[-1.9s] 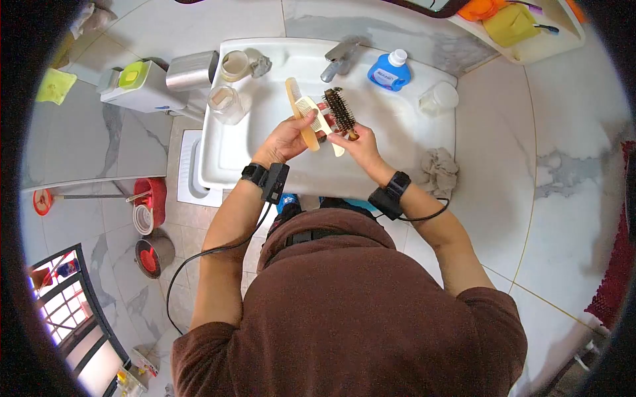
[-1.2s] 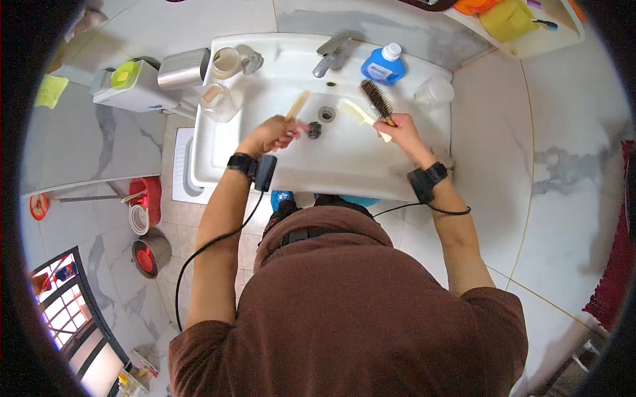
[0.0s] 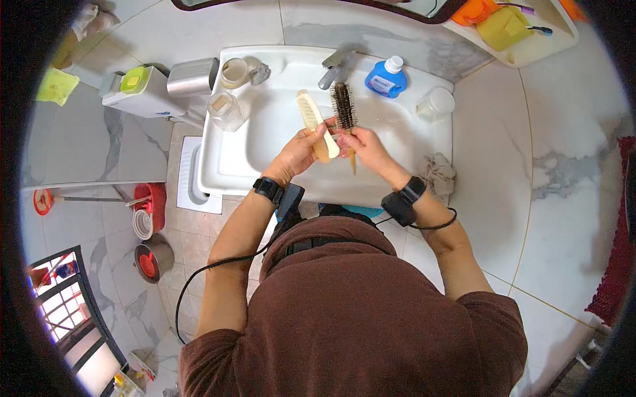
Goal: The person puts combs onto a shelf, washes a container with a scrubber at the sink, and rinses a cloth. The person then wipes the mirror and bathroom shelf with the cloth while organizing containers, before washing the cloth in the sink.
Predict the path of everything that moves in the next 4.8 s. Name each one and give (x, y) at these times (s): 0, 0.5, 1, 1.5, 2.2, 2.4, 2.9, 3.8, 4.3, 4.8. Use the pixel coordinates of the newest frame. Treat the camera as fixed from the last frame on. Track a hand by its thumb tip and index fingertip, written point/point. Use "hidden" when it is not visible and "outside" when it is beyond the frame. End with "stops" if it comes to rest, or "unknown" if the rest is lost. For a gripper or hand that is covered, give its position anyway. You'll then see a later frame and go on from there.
tan comb: (313, 131) (292, 113) (310, 121) (308, 121) (344, 125) (341, 135) (355, 137) (376, 142) (371, 131) (364, 124)
cream plastic comb: (317, 123) (311, 118) (327, 126) (357, 116) (349, 131) (352, 131) (374, 128) (382, 137) (381, 125) (375, 122)
round bristle hairbrush: (345, 113) (368, 128) (351, 97) (372, 87) (363, 103) (369, 100) (372, 117) (389, 111) (393, 101) (393, 98)
clear hexagonal jar: (227, 111) (227, 111) (227, 111) (227, 111) (227, 111) (227, 111) (227, 111) (232, 107) (300, 147) (294, 143)
left hand: (321, 123)/(337, 123) (307, 121)/(321, 128) (324, 127)/(338, 140) (314, 135)/(321, 141) (342, 156)/(338, 149) (339, 158)/(337, 158) (257, 143)/(244, 143) (247, 117)/(221, 103) (291, 131)/(309, 132) (290, 133)/(305, 132)
right hand: (344, 134)/(339, 140) (372, 134)/(378, 141) (336, 122)/(335, 120) (358, 115)/(361, 119) (336, 134)/(340, 131) (340, 130)/(345, 128) (380, 138)/(386, 132) (372, 140)/(379, 140) (368, 128)/(373, 128) (362, 125)/(367, 125)

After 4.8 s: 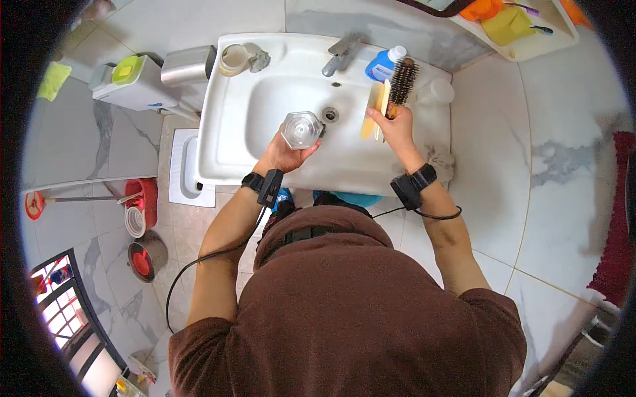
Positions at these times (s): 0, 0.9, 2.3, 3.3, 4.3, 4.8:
tan comb: (372, 111) (405, 63) hidden hidden hidden hidden
cream plastic comb: (383, 109) (418, 65) hidden hidden hidden hidden
round bristle hairbrush: (400, 86) (462, 55) (415, 52) hidden hidden hidden
clear hexagonal jar: (301, 130) (345, 113) (436, 69) hidden hidden hidden
left hand: (294, 120)/(310, 119) (343, 139)/(333, 101) (411, 104)/(399, 56) (540, 57)/(531, 8) unknown
right hand: (370, 112)/(374, 112) (405, 60)/(401, 55) (410, 98)/(466, 46) unknown

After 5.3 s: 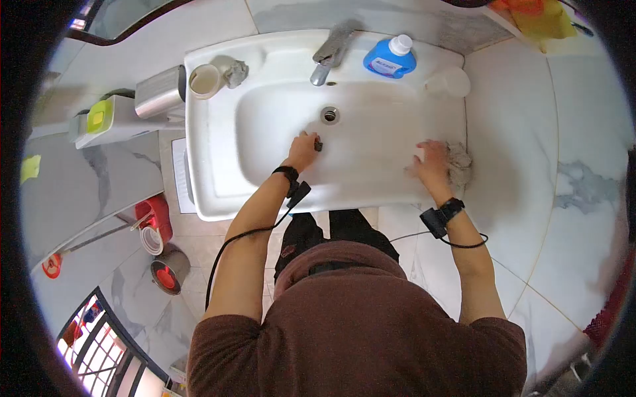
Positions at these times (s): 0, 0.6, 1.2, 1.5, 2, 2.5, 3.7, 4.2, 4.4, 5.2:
round plastic jar with yellow label: (207, 80) (207, 80) (206, 81) (209, 80) (254, 116) (305, 113) (319, 107) (316, 110) (324, 106) (321, 110)
steel wool scrubber: (315, 143) (201, 82) (201, 86) (196, 84) (236, 118) (301, 116) (309, 101) (305, 104) (311, 104) (318, 107)
metal faucet lever: (331, 47) (331, 47) (331, 47) (331, 47) (331, 47) (332, 40) (334, 35) (340, 35) stops
left hand: (315, 148)/(317, 139) (207, 88)/(199, 74) (201, 89)/(198, 79) (198, 90)/(196, 80) (241, 124)/(237, 110) (303, 121)/(300, 113) (313, 107)/(305, 103) (310, 108)/(302, 109) (314, 103)/(312, 106) (323, 130)/(315, 99)
right hand: (417, 158)/(420, 146) (433, 166)/(441, 146) (426, 165)/(435, 145) (421, 152)/(427, 133) (336, 94)/(333, 85) (335, 50)/(340, 61) (337, 49)/(325, 49) (336, 96)/(337, 90) (340, 95)/(331, 96) (344, 107)/(339, 106)

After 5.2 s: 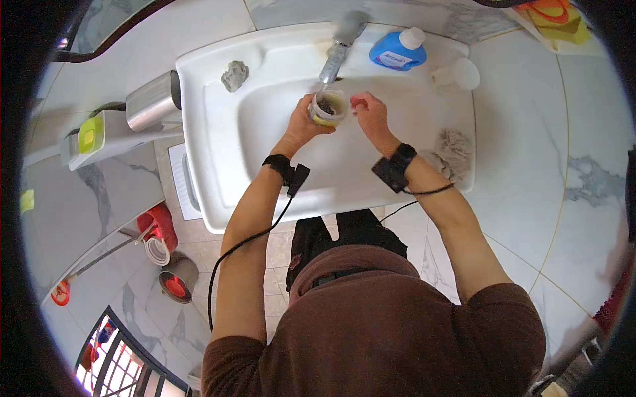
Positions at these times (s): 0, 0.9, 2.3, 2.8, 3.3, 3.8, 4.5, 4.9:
round plastic jar with yellow label: (328, 107) (316, 123) (319, 115) (320, 126) (305, 120) (320, 128) (317, 119) (315, 115)
steel wool scrubber: (326, 105) hidden (310, 106) (311, 128) (339, 119) (340, 116) stops
left hand: (333, 130)/(322, 97) (303, 97)/(317, 106) (306, 92)/(314, 91) (308, 99)/(319, 105) (289, 106)/(294, 107) (312, 114)/(310, 110) (294, 108)/(311, 109) (293, 112)/(312, 107)
right hand: (353, 104)/(347, 103) (342, 139)/(322, 133) (327, 140)/(314, 126) (334, 150)/(317, 140) (341, 130)/(338, 122) (327, 104)/(332, 107) (340, 109)/(342, 99) (337, 119)/(346, 100)

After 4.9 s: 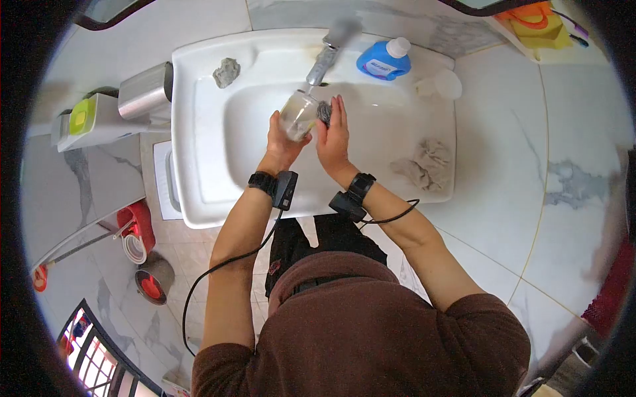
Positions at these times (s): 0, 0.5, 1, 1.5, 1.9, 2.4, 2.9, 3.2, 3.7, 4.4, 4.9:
round plastic jar with yellow label: (299, 115) (299, 111) (292, 110) (296, 122) (292, 121) (275, 105) (271, 110) (307, 98) (296, 108) (289, 116) (253, 146)
steel wool scrubber: (324, 112) (302, 109) (305, 122) (312, 102) (320, 125) (311, 102) (301, 96) (339, 110) (338, 74) (336, 101) (334, 136)
left hand: (278, 111)/(297, 108) (282, 112)/(296, 106) (273, 110)/(288, 106) (280, 110)/(298, 114) (280, 106)/(288, 107) (287, 112)/(269, 88) (283, 117)/(259, 98) (313, 110)/(296, 82) (281, 98)/(294, 101) (275, 105)/(279, 106) (267, 158)/(251, 125)
right hand: (320, 119)/(330, 101) (301, 125)/(299, 110) (315, 124)/(307, 115) (318, 113)/(308, 110) (318, 125)/(310, 117) (314, 99)/(311, 98) (303, 96)/(299, 87) (334, 100)/(336, 96) (330, 76)/(330, 36) (324, 102)/(326, 61) (330, 140)/(329, 130)

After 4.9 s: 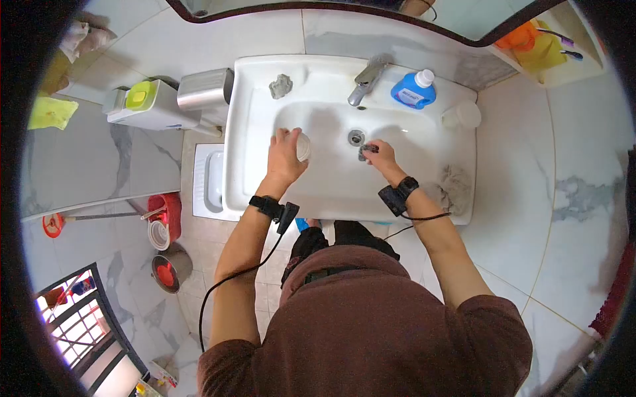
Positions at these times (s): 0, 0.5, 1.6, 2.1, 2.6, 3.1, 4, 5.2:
round plastic jar with yellow label: (298, 148) (292, 143) (264, 146) (252, 122) (256, 102) stops
steel wool scrubber: (367, 152) (346, 150) (265, 144) (253, 121) (257, 102) stops
small grey cloth: (281, 86) (281, 86) (281, 86) (281, 89) (342, 135) (341, 133) stops
left hand: (308, 160)/(299, 131) (299, 157)/(289, 127) (273, 167)/(257, 136) (264, 142)/(243, 117) (265, 119)/(245, 99) (318, 134)/(305, 124) (335, 118)/(340, 117) (342, 114)/(342, 121)
right hand: (364, 156)/(363, 148) (343, 153)/(344, 145) (275, 126)/(273, 124) (285, 102)/(277, 94) (344, 127)/(344, 127) (345, 126)/(344, 127) (374, 77)/(371, 80) (346, 121)/(340, 122)

